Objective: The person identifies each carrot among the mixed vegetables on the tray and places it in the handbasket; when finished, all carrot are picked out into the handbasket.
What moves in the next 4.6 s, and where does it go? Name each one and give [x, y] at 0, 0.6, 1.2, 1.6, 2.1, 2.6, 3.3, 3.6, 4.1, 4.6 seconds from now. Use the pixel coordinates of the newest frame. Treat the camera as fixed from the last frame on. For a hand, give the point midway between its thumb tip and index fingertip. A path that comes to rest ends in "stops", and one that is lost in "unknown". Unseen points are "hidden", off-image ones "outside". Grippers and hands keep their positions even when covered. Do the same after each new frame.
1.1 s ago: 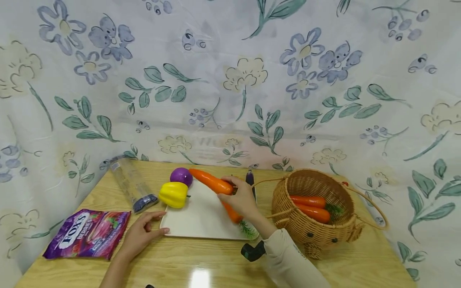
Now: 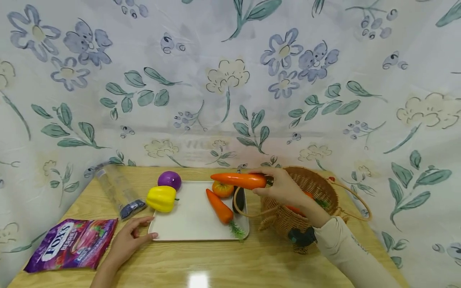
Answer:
orange carrot with green leaves: [241, 179] [292, 176] [300, 182] [292, 186] [292, 188] stops
right hand: [246, 182] [296, 179] [305, 184] [293, 186] [292, 187] [284, 182] [233, 195] [215, 206] [202, 208] [210, 210]

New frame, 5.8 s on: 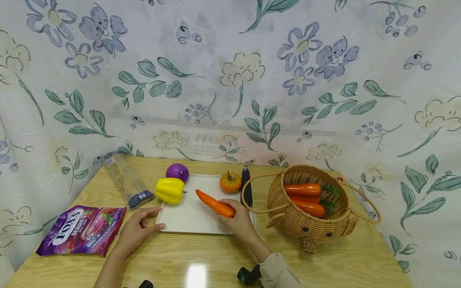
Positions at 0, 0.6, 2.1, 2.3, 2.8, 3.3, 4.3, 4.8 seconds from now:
orange carrot with green leaves: [217, 205] [214, 203] [239, 197] [243, 195] [260, 191] [282, 183] [313, 181] [310, 185]
right hand: [213, 210] [211, 209] [238, 201] [243, 199] [260, 194] [282, 186] [314, 184] [310, 186]

